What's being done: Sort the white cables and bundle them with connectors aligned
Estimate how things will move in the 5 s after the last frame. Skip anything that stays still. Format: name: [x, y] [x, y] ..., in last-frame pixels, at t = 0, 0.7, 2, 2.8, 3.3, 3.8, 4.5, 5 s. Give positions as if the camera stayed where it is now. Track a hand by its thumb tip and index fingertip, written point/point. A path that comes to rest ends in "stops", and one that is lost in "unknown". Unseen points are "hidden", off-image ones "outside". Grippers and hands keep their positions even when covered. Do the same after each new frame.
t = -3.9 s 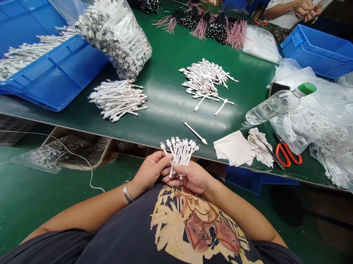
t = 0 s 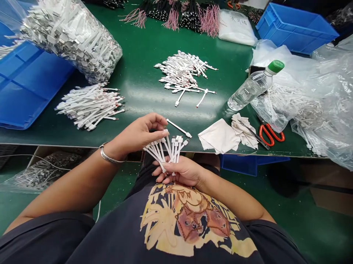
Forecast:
short white cable: [168, 146] [178, 118] stops
left hand: [169, 134]/[167, 127] [171, 116]/[171, 108] [196, 115]/[194, 106] [169, 159]/[169, 166] [175, 160]/[173, 162] [177, 160]/[173, 164] [173, 157]/[169, 167] [171, 159]/[168, 172]
right hand: [163, 165]/[155, 165] [162, 163]/[155, 166] [161, 164]/[154, 165] [160, 166]/[153, 164] [162, 169]/[158, 170] [165, 170]/[161, 171] [168, 169]/[157, 173] [167, 170]/[155, 170]

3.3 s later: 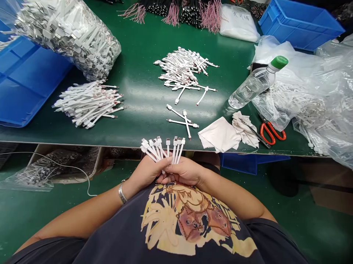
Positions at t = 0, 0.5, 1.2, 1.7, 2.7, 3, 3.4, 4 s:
left hand: [174, 158]/[172, 161] [176, 158]/[172, 162] [172, 155]/[169, 166] [170, 158]/[167, 171] [166, 158]/[165, 172] [166, 158]/[163, 172] [166, 159]/[162, 173] [162, 149]/[167, 168]
right hand: [161, 168]/[158, 168] [164, 169]/[160, 170] [167, 167]/[156, 171] [166, 168]/[154, 169] [165, 168]/[154, 170] [164, 168]/[154, 171] [164, 169]/[154, 172] [165, 161]/[155, 167]

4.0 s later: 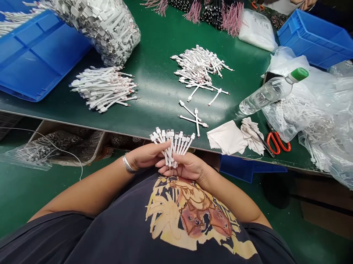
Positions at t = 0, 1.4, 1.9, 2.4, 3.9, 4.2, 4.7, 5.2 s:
short white cable: [197, 122] [197, 122] [197, 122] [193, 100] [216, 128] [236, 128] hidden hidden
flat white cloth: [227, 138] [227, 138] [227, 138] [215, 130] [204, 130] stops
crumpled wiping rag: [253, 135] [253, 135] [253, 135] [253, 135] [248, 125] [274, 123] [260, 133] [263, 134]
right hand: [173, 154]/[162, 159] [167, 169]/[157, 169] [217, 156]/[206, 151] [201, 145]/[208, 129] [249, 121]/[248, 124] [298, 124]/[292, 120] [277, 145]/[258, 129] [292, 118]/[287, 114]

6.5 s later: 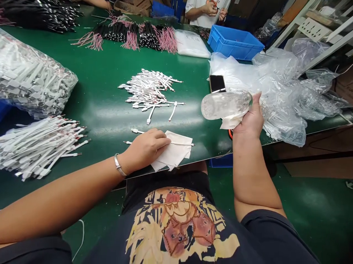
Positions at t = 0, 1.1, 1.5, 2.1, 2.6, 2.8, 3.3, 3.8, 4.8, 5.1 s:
short white cable: [179, 144] [169, 143] [169, 144] [175, 144] [179, 144] [180, 144] [177, 147] [175, 146] [180, 147] [175, 150]
crumpled wiping rag: [232, 122] [178, 143] [176, 143] [190, 146] [216, 140] [213, 143] [194, 145] [186, 151] [189, 136] [188, 137]
clear bottle with green cap: [226, 105] [209, 104] stops
left hand: [167, 145]/[170, 145] [168, 144]/[170, 146] [169, 143]/[171, 145] [168, 142]/[169, 145] [169, 143]/[170, 143] [169, 142]/[168, 143] [162, 145]/[165, 145] [166, 146]/[165, 148] [166, 147]/[164, 150] [163, 151]/[164, 154]
right hand: [262, 93]/[248, 93] [182, 146]/[178, 148] [182, 147]/[179, 149] [193, 148]/[190, 150] [210, 145]/[210, 136] [207, 148]/[207, 143] [199, 148]/[191, 148] [188, 152]/[181, 152] [192, 141]/[186, 139] [187, 143]/[188, 144]

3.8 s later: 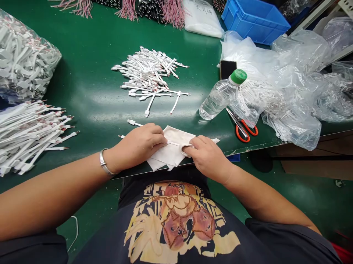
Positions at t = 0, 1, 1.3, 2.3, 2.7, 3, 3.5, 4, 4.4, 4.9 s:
short white cable: [136, 124] [136, 124] [136, 124] [143, 130] [135, 128] [176, 156] [168, 154] [172, 152] [179, 154] [179, 149]
crumpled wiping rag: [187, 150] [192, 133] [190, 134] [192, 132] [195, 131] [220, 133] [175, 155] [180, 155] [206, 154] [196, 140]
left hand: [166, 144]/[165, 145] [166, 144]/[164, 147] [162, 149]/[163, 152] [126, 127]/[129, 129] [134, 132]/[131, 133] [164, 154]/[158, 156] [163, 158]/[168, 152] [163, 158]/[167, 153] [164, 156]/[166, 153] [169, 147]/[168, 148]
right hand: [189, 151]/[181, 150] [195, 139]/[189, 135] [189, 140]/[190, 142] [191, 139]/[188, 136] [195, 138]/[192, 133] [214, 138]/[214, 129] [180, 158]/[173, 154] [183, 160]/[179, 158] [210, 160]/[201, 156] [194, 148]/[191, 144]

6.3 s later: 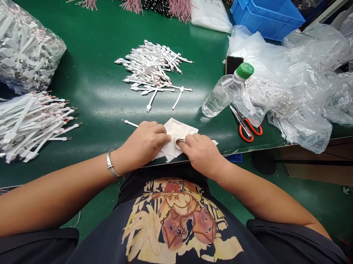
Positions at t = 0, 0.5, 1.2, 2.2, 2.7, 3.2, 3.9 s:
short white cable: [173, 139] [182, 138] [175, 138] [155, 158] [163, 155] [147, 155] hidden
crumpled wiping rag: [179, 142] [209, 142] [189, 151] [163, 156] [180, 138] [183, 137] [184, 135]
left hand: [169, 141]/[170, 142] [169, 140]/[170, 136] [164, 144]/[160, 143] [150, 161]/[154, 158] [152, 160]/[153, 159] [128, 163]/[129, 165] [139, 137]/[145, 133]
right hand: [185, 148]/[180, 144] [216, 149]/[205, 142] [196, 156]/[185, 153] [166, 160]/[161, 158] [186, 145]/[177, 143] [184, 146]/[178, 141] [185, 142]/[177, 134]

